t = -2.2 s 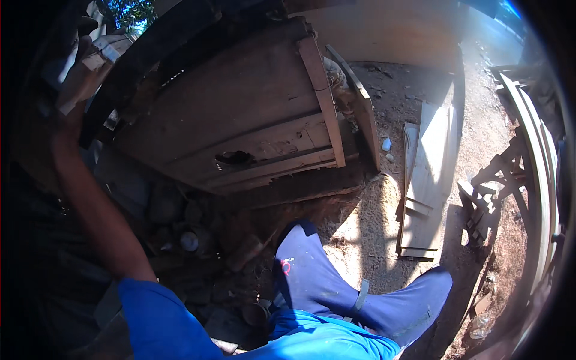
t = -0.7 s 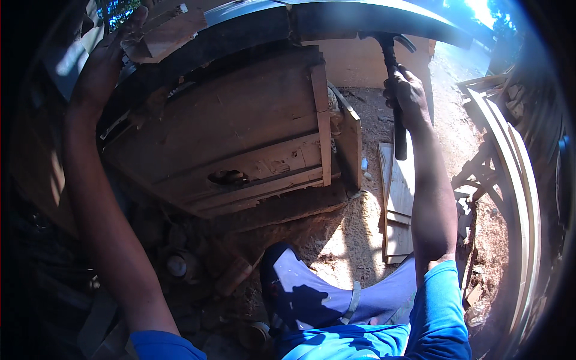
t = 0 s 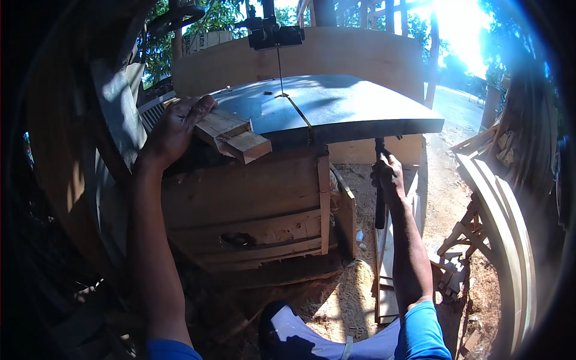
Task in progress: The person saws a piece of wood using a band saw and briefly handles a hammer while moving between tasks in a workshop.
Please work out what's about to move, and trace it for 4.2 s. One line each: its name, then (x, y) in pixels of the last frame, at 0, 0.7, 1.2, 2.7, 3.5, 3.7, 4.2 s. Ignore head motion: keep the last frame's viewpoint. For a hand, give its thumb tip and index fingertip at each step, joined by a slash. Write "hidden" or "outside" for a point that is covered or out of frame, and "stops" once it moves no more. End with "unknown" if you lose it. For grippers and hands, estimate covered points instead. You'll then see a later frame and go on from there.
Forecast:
claw hammer with black handle: (381, 171) (448, 110) (344, 76) (521, 240) (527, 299) (516, 312) (515, 325)
long wooden beam with tenoned ends: (219, 128) (207, 130) (208, 125) hidden hidden hidden hidden
right hand: (381, 154)/(378, 162) (453, 87)/(442, 92) (331, 48)/(330, 59) (513, 242)/(521, 237) (526, 300)/(534, 292) (518, 316)/(523, 311) (512, 329)/(517, 329)

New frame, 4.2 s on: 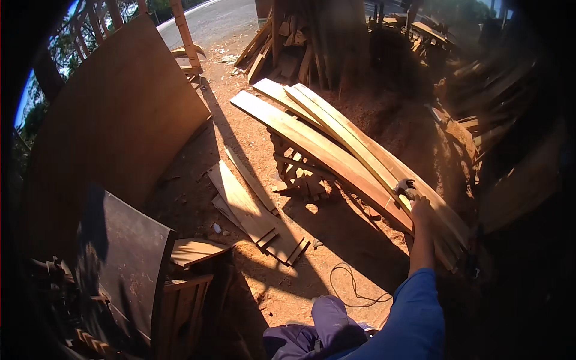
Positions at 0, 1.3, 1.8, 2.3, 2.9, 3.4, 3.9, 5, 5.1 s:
long wooden beam with tenoned ends: hidden outside (150, 263) (123, 250) (109, 254) (105, 251) stops
left hand: (123, 336)/(105, 329) outside outside (173, 333)/(164, 331) (143, 315)/(133, 315) (132, 305)/(125, 310) (130, 304)/(124, 308) stops
right hand: (411, 202)/(418, 198) outside (138, 182)/(151, 188) (141, 272)/(130, 263) (115, 253)/(111, 247) (111, 246)/(109, 244) stops

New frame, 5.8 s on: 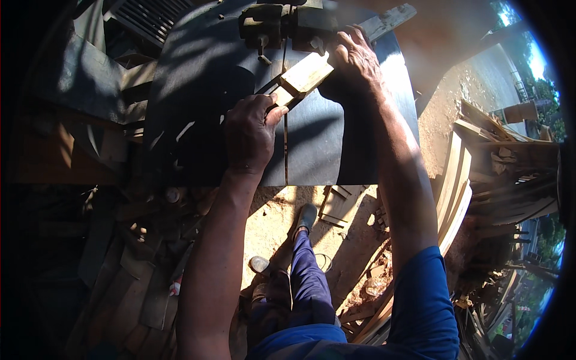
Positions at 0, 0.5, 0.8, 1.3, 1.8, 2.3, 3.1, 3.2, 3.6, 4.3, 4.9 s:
long wooden beam with tenoned ends: (336, 57) (335, 55) (334, 56) (338, 54) (337, 53) (335, 52) (335, 53) (334, 53) (348, 64) (300, 146) (277, 167)
left hand: (285, 110)/(274, 99) (286, 108)/(273, 97) (284, 107)/(272, 97) (284, 108)/(274, 97) (281, 106)/(272, 95) (281, 104)/(271, 96) (282, 102)/(270, 93) (279, 103)/(269, 94) (280, 121)/(268, 114) (199, 209)/(174, 172) (154, 248)/(139, 220)
right hand: (335, 51)/(332, 50) (335, 49)/(333, 48) (334, 50)/(332, 48) (334, 52)/(334, 50) (339, 48)/(333, 40) (336, 49)/(334, 45) (340, 49)/(334, 39) (338, 49)/(332, 39) (344, 64)/(343, 48) (380, 130)/(393, 93) (404, 150)/(428, 124)

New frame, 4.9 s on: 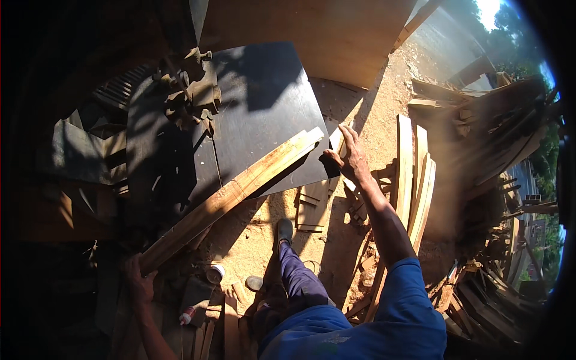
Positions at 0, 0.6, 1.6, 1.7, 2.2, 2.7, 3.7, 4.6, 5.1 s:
long wooden beam with tenoned ends: (232, 194) (223, 206) (171, 155) (170, 142) (169, 125) (171, 118) stops
left hand: (154, 274)/(139, 254) (132, 258)/(121, 237) (170, 131)/(139, 132) (173, 123)/(140, 123) (176, 108)/(144, 108) (177, 101)/(147, 99) stops
right hand: (325, 152)/(341, 124) (318, 175)/(316, 158) (232, 200)/(235, 186) (227, 187)/(232, 175) (222, 166)/(228, 156) (218, 159)/(226, 147) (218, 155)/(225, 144) stops

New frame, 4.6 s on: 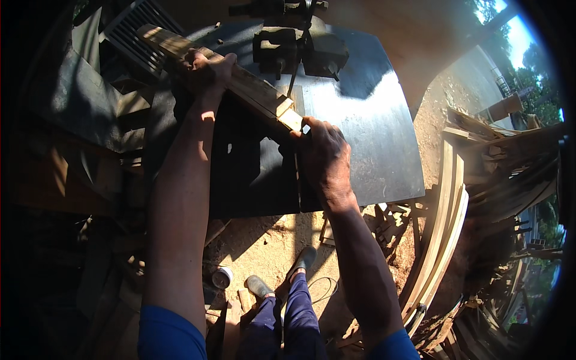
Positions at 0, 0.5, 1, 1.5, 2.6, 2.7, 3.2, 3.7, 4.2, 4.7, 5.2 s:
long wooden beam with tenoned ends: (229, 77) (229, 77) (231, 78) (228, 77) (226, 77) (232, 77) (230, 75) (226, 76) (194, 159) (243, 271) (263, 321)
left hand: (232, 55)/(195, 52) (235, 57)/(199, 54) (234, 59)/(196, 53) (232, 54)/(194, 51) (226, 56)/(194, 53) (232, 56)/(199, 53) (229, 55)/(197, 54) (229, 56)/(194, 54) (236, 162)/(184, 137) (285, 308)/(235, 288) (241, 311)/(264, 297)
right hand: (294, 135)/(307, 122) (295, 136)/(308, 122) (293, 137)/(307, 123) (291, 136)/(306, 125) (294, 129)/(305, 122) (297, 129)/(308, 122) (296, 127)/(308, 122) (295, 128)/(306, 124) (297, 262)/(307, 248) (300, 350)/(304, 321) outside/(340, 351)

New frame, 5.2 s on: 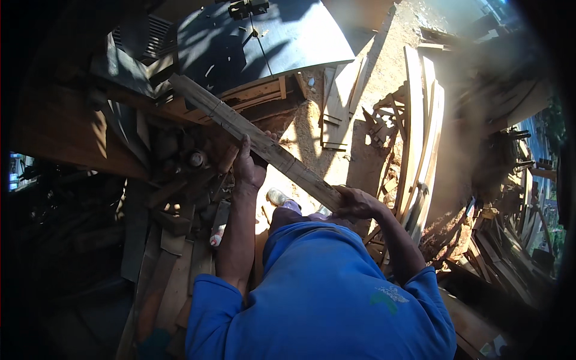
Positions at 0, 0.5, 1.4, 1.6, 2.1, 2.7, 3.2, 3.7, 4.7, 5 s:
long wooden beam with tenoned ends: (261, 146) (285, 173) (312, 98) (288, 66) (276, 54) (280, 53) (276, 55) (281, 54) (271, 53) (270, 52)
left hand: (245, 135)/(260, 131) (267, 164)/(279, 152) (268, 148)/(251, 122) (265, 109)/(245, 94) (260, 101)/(237, 82) (240, 117)/(231, 96) (243, 115)/(229, 93) (242, 115)/(241, 100) (252, 108)/(232, 92) (252, 107)/(233, 88)
right hand: (335, 216)/(333, 187) (381, 226)/(375, 189) (355, 68)/(344, 69) (329, 41)/(333, 44) (295, 41)/(291, 32) (306, 33)/(306, 21) (296, 39)/(296, 26) (301, 35)/(302, 24) (289, 37)/(286, 28) (290, 37)/(287, 26)

